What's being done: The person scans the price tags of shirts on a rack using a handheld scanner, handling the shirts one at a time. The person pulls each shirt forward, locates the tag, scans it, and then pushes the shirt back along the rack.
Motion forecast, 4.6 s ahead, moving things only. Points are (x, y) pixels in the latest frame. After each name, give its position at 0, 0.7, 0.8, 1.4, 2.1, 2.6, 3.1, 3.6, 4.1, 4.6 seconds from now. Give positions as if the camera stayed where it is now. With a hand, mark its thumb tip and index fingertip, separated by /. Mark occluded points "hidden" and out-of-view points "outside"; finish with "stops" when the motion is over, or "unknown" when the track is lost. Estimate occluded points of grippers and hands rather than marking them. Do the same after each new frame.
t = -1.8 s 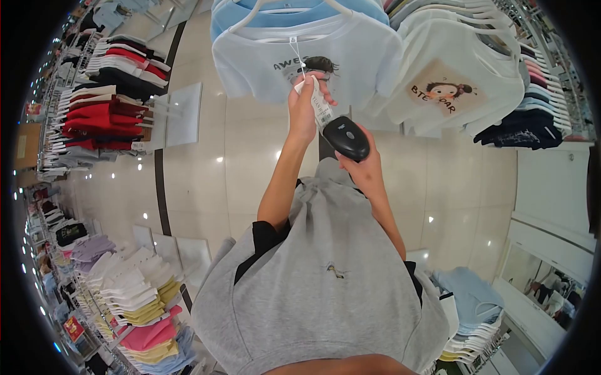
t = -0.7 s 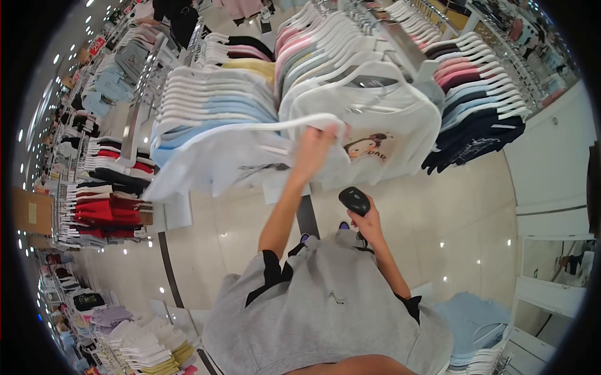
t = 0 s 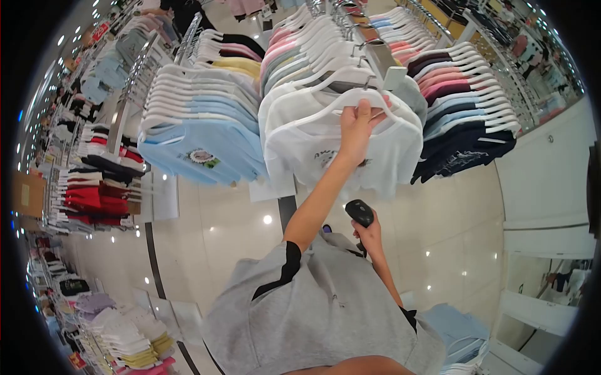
black handheld barcode scanner: (360, 213) (337, 209) (330, 207) (266, 208) (212, 210) (214, 207) (210, 200) (213, 205) (195, 200) (229, 218)
light blue T-shirt with flower print: (202, 156) (202, 156) (202, 156) (198, 154) (189, 169) (172, 174) (173, 178) (169, 164) (178, 171) (168, 174)
left hand: (362, 97)/(373, 95) (254, 133)/(262, 133) (233, 143)/(240, 141) (170, 135)/(168, 138) (154, 156)/(160, 134) (136, 163)/(142, 157) (134, 156)/(137, 143) (153, 165)/(158, 156) (159, 180)/(179, 174) (144, 134)/(151, 128)
right hand: (354, 222)/(363, 208) (332, 218)/(338, 206) (325, 216)/(332, 200) (261, 217)/(270, 201) (207, 220)/(216, 203) (208, 217)/(216, 200) (206, 210)/(208, 204) (207, 216)/(213, 202) (190, 211)/(195, 192) (222, 228)/(231, 217)

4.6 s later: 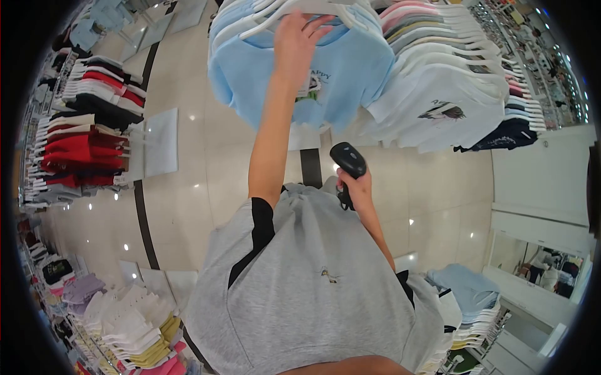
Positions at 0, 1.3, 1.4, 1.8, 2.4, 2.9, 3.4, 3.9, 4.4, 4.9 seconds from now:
black handheld barcode scanner: (348, 159) (433, 174) (437, 172) (439, 171) (443, 169) (437, 170) (425, 167) (412, 169) stops
light blue T-shirt with flower print: (308, 82) (474, 120) (469, 117) (453, 109) (479, 120) (466, 114) (462, 113) (460, 116) (463, 126) (468, 129)
left hand: (295, 11)/(313, 8) (501, 90)/(498, 95) (486, 97)/(480, 94) (462, 116)/(454, 108) (482, 81)/(477, 71) (478, 87)/(474, 83) (476, 89)/(472, 84) (476, 93)/(475, 88) (485, 101)/(473, 99) (486, 102)/(487, 101)
right hand: (339, 171)/(346, 158) (427, 180)/(432, 171) (432, 178)/(436, 169) unknown

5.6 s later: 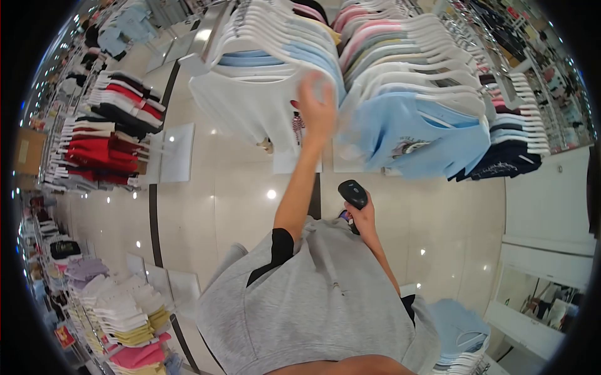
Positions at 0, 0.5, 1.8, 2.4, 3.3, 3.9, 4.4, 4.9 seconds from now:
black handheld barcode scanner: (353, 194) (318, 171) (295, 146) (343, 156) (325, 191) (314, 189) (311, 189) (312, 194)
white T-shirt with red-hatted figure print: (272, 111) (273, 123) (306, 119) (321, 126) (295, 135) (300, 137) (299, 134) (274, 141)
left hand: (329, 84)/(319, 75) (276, 106)/(267, 104) (303, 176)/(282, 162) (298, 184)/(291, 176) (298, 170)/(302, 172) (304, 173)/(307, 176) (302, 174)/(307, 175) (231, 102)/(241, 89)
right hand: (347, 204)/(356, 188) (313, 183)/(322, 164) (289, 167)/(282, 147) (333, 168)/(332, 154) (321, 203)/(326, 192) (317, 200)/(322, 184) (312, 200)/(318, 184) (314, 205)/(320, 189)

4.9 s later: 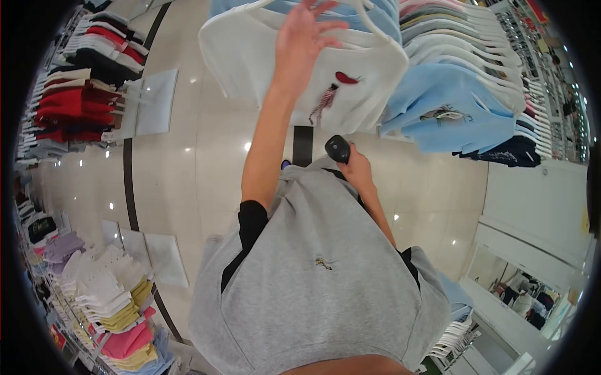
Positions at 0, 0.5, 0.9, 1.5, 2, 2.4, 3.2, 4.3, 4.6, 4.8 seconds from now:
black handheld barcode scanner: (338, 149) (358, 165) (375, 170) (346, 141) (317, 82) (348, 85) (339, 142) (336, 148) (353, 152) (364, 163)
white T-shirt with red-hatted figure print: (315, 82) (367, 104) (444, 125) (449, 122) stops
light blue T-shirt with dark block lettering: (362, 19) (362, 19) (362, 19) (362, 19) (304, 45) (324, 57) (316, 60) (331, 36) (387, 81) (433, 122)
left hand: (309, 15)/(317, 4) (468, 139)/(465, 139) (520, 113)/(518, 111) (310, 58)/(308, 52) (291, 121)/(284, 118) (317, 117)/(310, 106) (318, 119)/(320, 126) outside (459, 134)/(467, 138) (491, 164)/(496, 168)
right hand: (340, 162)/(348, 145) (353, 170)/(364, 155) (369, 177)/(384, 165) (346, 151)/(356, 133) (315, 92)/(318, 87) (338, 104)/(335, 96) (332, 154)/(337, 148) (334, 158)/(342, 151) (350, 161)/(357, 156) (357, 166)/(364, 161)

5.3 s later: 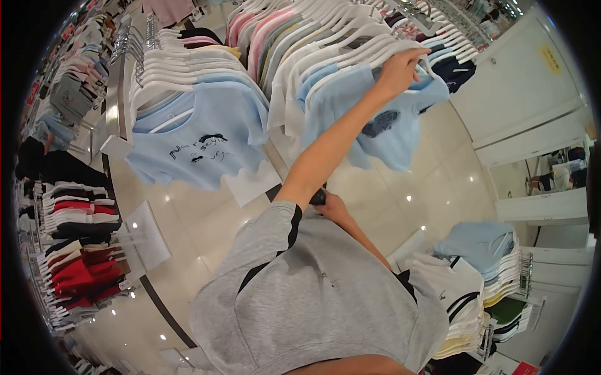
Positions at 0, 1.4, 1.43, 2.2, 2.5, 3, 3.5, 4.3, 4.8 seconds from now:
black handheld barcode scanner: (318, 197) (267, 213) (268, 214) (275, 217) (272, 213) (257, 200) (243, 196) (269, 206) (263, 212)
light blue T-shirt with dark block lettering: (378, 122) (355, 118) stops
light blue T-shirt with script and bows: (200, 149) (209, 154) (208, 153) (229, 181) (213, 170) (207, 171) (220, 163) (194, 172) (212, 171)
left hand: (415, 61)/(429, 53) (179, 125)/(174, 128) (176, 122)/(172, 126) (142, 195)/(140, 169) (221, 183)/(224, 171) (213, 187)/(228, 183) (223, 183)/(233, 175) (147, 155)/(140, 156) (160, 137)/(165, 132)
right hand: (315, 207)/(319, 197) (273, 222)/(270, 210) (274, 223)/(271, 211) (279, 227)/(277, 218) (277, 224)/(276, 213) (258, 213)/(254, 197) (243, 211)/(244, 196) (268, 219)/(268, 207) (264, 225)/(264, 212)

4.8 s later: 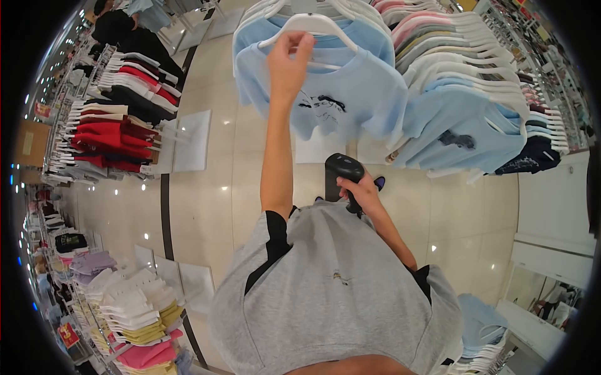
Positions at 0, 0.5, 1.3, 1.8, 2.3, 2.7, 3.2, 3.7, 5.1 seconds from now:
black handheld barcode scanner: (345, 168) (370, 176) (406, 190) (398, 185) (395, 180) (348, 181) (347, 180) (353, 132) (390, 152)
light blue T-shirt with script and bows: (320, 104) (338, 93) (453, 136) (439, 125) (441, 132) stops
light blue T-shirt with dark block lettering: (374, 42) (374, 42) (374, 42) (374, 42) (374, 42) (374, 42) (327, 69) (346, 95) (342, 88)
left hand: (306, 37)/(311, 38) (336, 9)/(351, 13) (538, 133)/(533, 139) (518, 96)/(520, 103) (486, 107)/(485, 116) (338, 62)/(335, 57) (320, 51)/(313, 39) (322, 86)/(316, 74) (346, 139)/(362, 143)
right hand: (340, 180)/(344, 168) (362, 187)/(368, 176) (393, 188)/(400, 177) (386, 186)/(391, 176) (384, 185)/(391, 175) (346, 192)/(351, 177) (344, 193)/(350, 178) (350, 140)/(356, 127) (389, 164)/(394, 145)

